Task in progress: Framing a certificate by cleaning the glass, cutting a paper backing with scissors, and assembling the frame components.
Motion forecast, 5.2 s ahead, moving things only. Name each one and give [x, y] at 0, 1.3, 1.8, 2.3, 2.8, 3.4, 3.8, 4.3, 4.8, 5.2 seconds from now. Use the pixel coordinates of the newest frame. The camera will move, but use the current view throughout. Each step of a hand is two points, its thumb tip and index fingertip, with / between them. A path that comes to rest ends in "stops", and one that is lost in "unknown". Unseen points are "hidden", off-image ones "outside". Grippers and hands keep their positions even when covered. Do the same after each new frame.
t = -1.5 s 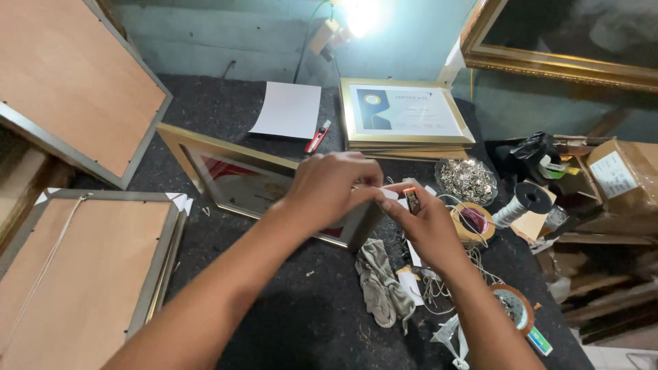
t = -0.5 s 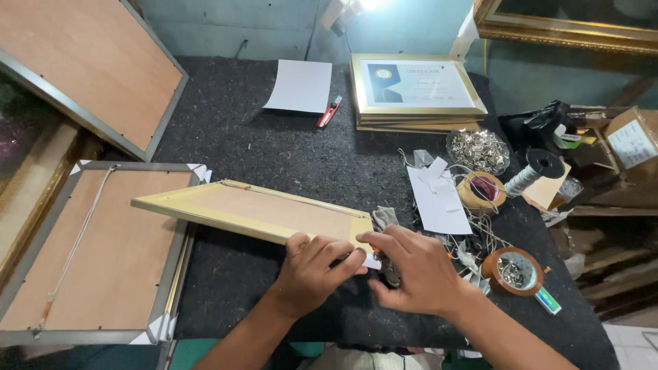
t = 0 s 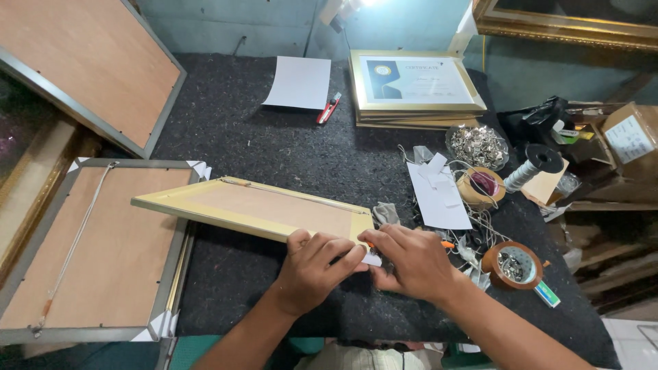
gold-framed certificate with red corners: [269, 213] [298, 150] [358, 116] [315, 93] [305, 83] [304, 88] [305, 91] [306, 97] [304, 86] [302, 91]
metal stapler with orange tips: [396, 250] [433, 170] [465, 183] [474, 182] [440, 176] [439, 171] [472, 147] [420, 114] [399, 114] [397, 97]
white paper corner protector: [371, 259] [421, 135] [475, 138] [371, 146] [367, 138] [365, 140] [364, 145] [363, 149] [363, 137] [362, 142]
white paper corner protector: hidden hidden hidden hidden [429, 170] [429, 168] [439, 149] [405, 62] [400, 55] [398, 48]
left hand: [368, 261]/[361, 251] [269, 119]/[175, 93] [345, 61]/[307, 61] [360, 68]/[345, 48] [363, 65]/[345, 35] [367, 65]/[347, 40] [367, 75]/[352, 41] [377, 86]/[391, 45] [391, 52]/[386, 44] [396, 57]/[383, 44]
right hand: [365, 267]/[362, 238] [423, 143]/[417, 134] [478, 146]/[473, 132] [463, 170]/[458, 164] [429, 181]/[433, 167] [430, 176]/[431, 170] [455, 148]/[457, 139] [410, 82]/[417, 81] [398, 72]/[406, 75] [386, 97]/[411, 54]

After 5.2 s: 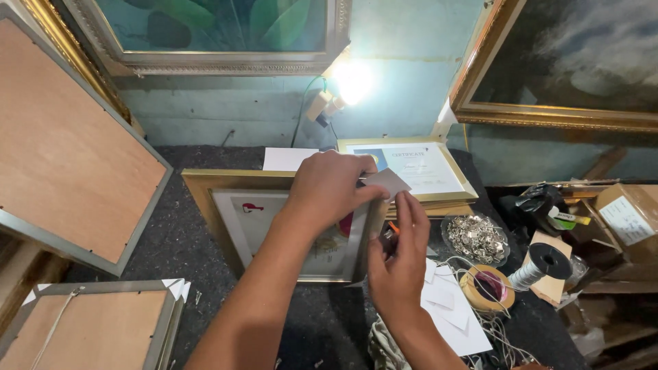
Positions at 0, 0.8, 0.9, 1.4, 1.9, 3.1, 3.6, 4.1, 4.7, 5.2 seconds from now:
gold-framed certificate with red corners: [286, 228] [287, 249] [287, 252] [279, 308] outside outside [288, 282] [292, 254] [309, 238] [312, 237]
metal stapler with orange tips: [390, 238] [418, 253] [413, 272] [449, 343] outside outside [452, 287] [442, 231] [443, 222] [431, 213]
white paper corner protector: [355, 284] [358, 298] [359, 301] hidden hidden hidden [366, 351] [360, 326] [362, 311] [362, 311]
white paper corner protector: [386, 184] [388, 208] [391, 215] [405, 305] outside outside [394, 260] [389, 220] [394, 204] [396, 206]
left hand: [385, 193]/[370, 175] [391, 216]/[395, 201] [391, 221]/[392, 208] [397, 319]/[400, 302] outside outside [391, 254]/[386, 249] [385, 210]/[382, 206] [399, 190]/[394, 184] [395, 196]/[385, 186]
right hand: [378, 236]/[401, 195] [394, 221]/[406, 215] [407, 244]/[410, 225] [441, 281]/[446, 301] outside [462, 311]/[451, 345] [420, 248]/[409, 226] [401, 210]/[405, 210] [408, 189]/[409, 195] [406, 195]/[401, 188]

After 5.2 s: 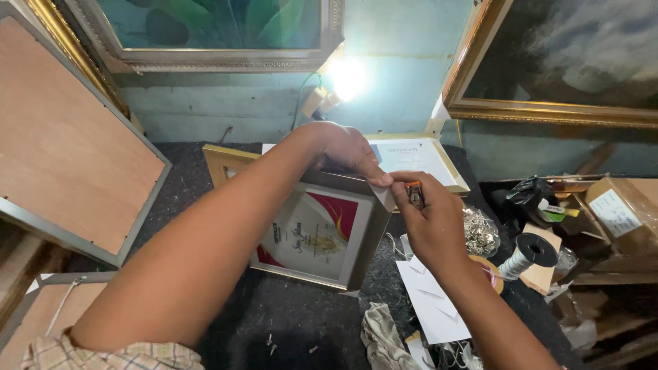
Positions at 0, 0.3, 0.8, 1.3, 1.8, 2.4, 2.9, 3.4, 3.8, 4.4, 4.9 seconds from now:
gold-framed certificate with red corners: [303, 224] [301, 231] [269, 274] [263, 369] outside outside outside [254, 360] [258, 348] stops
metal stapler with orange tips: [415, 199] [412, 202] [421, 282] outside outside outside outside [405, 345] [419, 333] [428, 345] [387, 368]
white paper corner protector: [383, 194] [385, 201] [379, 268] outside outside outside outside outside outside outside outside
left hand: [382, 185]/[375, 176] [391, 193]/[383, 183] [374, 274]/[376, 251] outside outside outside outside outside outside outside outside
right hand: [392, 182]/[387, 176] [381, 194]/[385, 187] [399, 244]/[386, 242] outside/[371, 357] outside outside outside/[366, 362] [421, 303]/[393, 292] [404, 303]/[390, 278] [422, 327]/[409, 319] outside/[351, 347]

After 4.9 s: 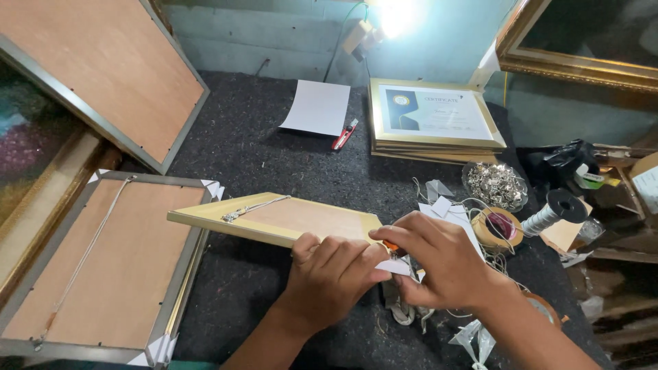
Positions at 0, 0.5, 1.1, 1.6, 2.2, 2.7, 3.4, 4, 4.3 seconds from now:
gold-framed certificate with red corners: [291, 223] [292, 226] [293, 186] [389, 137] [420, 145] [329, 169] stops
metal stapler with orange tips: [405, 254] [416, 248] [417, 201] [482, 197] [529, 252] [472, 261] [459, 233] [469, 204] [460, 182]
white paper corner protector: hidden hidden hidden [376, 206] [310, 199] [260, 193] [269, 192] [270, 192] [273, 189]
white paper corner protector: [395, 266] [396, 267] [391, 195] [508, 154] [536, 210] [398, 220] [402, 218] stops
white paper corner protector: [451, 233] [451, 233] [451, 233] [451, 233] [451, 233] [451, 233] [450, 227] [453, 163] [430, 159]
left hand: [392, 274]/[379, 254] [393, 275]/[383, 255] [341, 193]/[346, 190] [341, 112]/[289, 60] [458, 118]/[429, 100] [380, 158]/[368, 143] [391, 155]/[364, 144] [412, 192]/[431, 161] [423, 176]/[426, 152]
right hand: [393, 271]/[375, 234] [396, 284]/[377, 245] [380, 199]/[387, 186] [506, 160]/[504, 160] [550, 217]/[535, 214] [470, 219]/[459, 215] [449, 241]/[455, 222] [454, 172]/[468, 166] [433, 168]/[445, 162]

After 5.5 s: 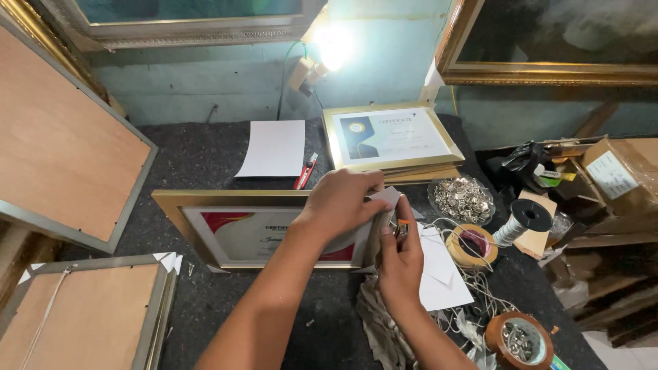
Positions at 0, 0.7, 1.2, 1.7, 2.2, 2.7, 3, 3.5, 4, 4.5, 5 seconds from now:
gold-framed certificate with red corners: [276, 231] [275, 237] [272, 271] [281, 327] [277, 331] [258, 297] [276, 269] [282, 249] [291, 234] [290, 232] [286, 240]
metal stapler with orange tips: [400, 231] [418, 238] [439, 318] [421, 330] [418, 352] [434, 309] [431, 295] [436, 248] [436, 249] [418, 229] [429, 259]
white paper corner protector: [365, 269] [369, 272] hidden hidden hidden hidden hidden [377, 295] [368, 288] [366, 288] [365, 294]
white paper corner protector: [386, 197] [390, 206] [401, 261] [404, 354] [401, 364] [382, 309] [392, 266] [391, 240] [392, 218] [395, 213] [397, 227]
left hand: [387, 203]/[373, 194] [390, 214]/[393, 204] [399, 276]/[391, 263] [395, 354]/[396, 352] [391, 357]/[393, 349] [382, 325]/[380, 308] [389, 272]/[378, 268] [388, 240]/[382, 233] [392, 218]/[388, 207] [387, 213]/[376, 189] [388, 223]/[388, 218]
right hand: [387, 228]/[405, 200] [395, 224]/[403, 212] [434, 262]/[437, 278] [411, 353]/[402, 307] [407, 357]/[397, 332] [431, 271]/[414, 277] [431, 258]/[426, 268] [396, 231]/[395, 224] [405, 211]/[404, 219] [390, 220]/[390, 201] [399, 244]/[395, 211]

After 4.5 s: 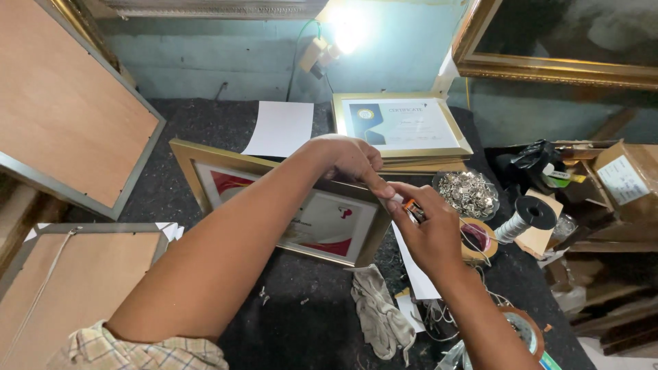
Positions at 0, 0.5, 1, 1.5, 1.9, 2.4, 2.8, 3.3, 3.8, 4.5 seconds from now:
gold-framed certificate with red corners: [288, 209] [282, 214] [258, 236] [252, 278] [250, 286] [256, 245] [309, 208] [358, 193] [312, 180] [300, 176]
metal stapler with orange tips: [414, 213] [423, 244] [434, 260] [397, 308] [407, 316] [400, 262] [441, 236] [476, 261] [476, 252] [444, 272]
white paper corner protector: [217, 239] [216, 237] hidden hidden hidden hidden hidden [218, 202] [202, 128] [213, 120]
white paper corner protector: [359, 268] [356, 272] hidden hidden hidden hidden [362, 271] [366, 267] [372, 233] [364, 237]
white paper corner protector: [394, 197] [393, 211] [383, 264] [376, 325] [376, 335] [374, 254] [434, 208] [487, 223] hidden hidden
left hand: [386, 196]/[376, 173] [385, 205]/[386, 199] [380, 266]/[382, 250] [373, 333]/[367, 315] [376, 343]/[367, 325] [320, 257]/[323, 252] [248, 182]/[169, 154] [337, 150]/[294, 162] [359, 145]/[328, 126] [363, 155]/[340, 126]
right hand: [388, 202]/[389, 183] [395, 227]/[394, 196] [423, 237]/[424, 254] [382, 333]/[367, 294] [371, 344]/[370, 311] [369, 262]/[367, 242] [434, 208]/[430, 194] [481, 226]/[484, 203] [463, 240]/[458, 235] [429, 279]/[439, 264]

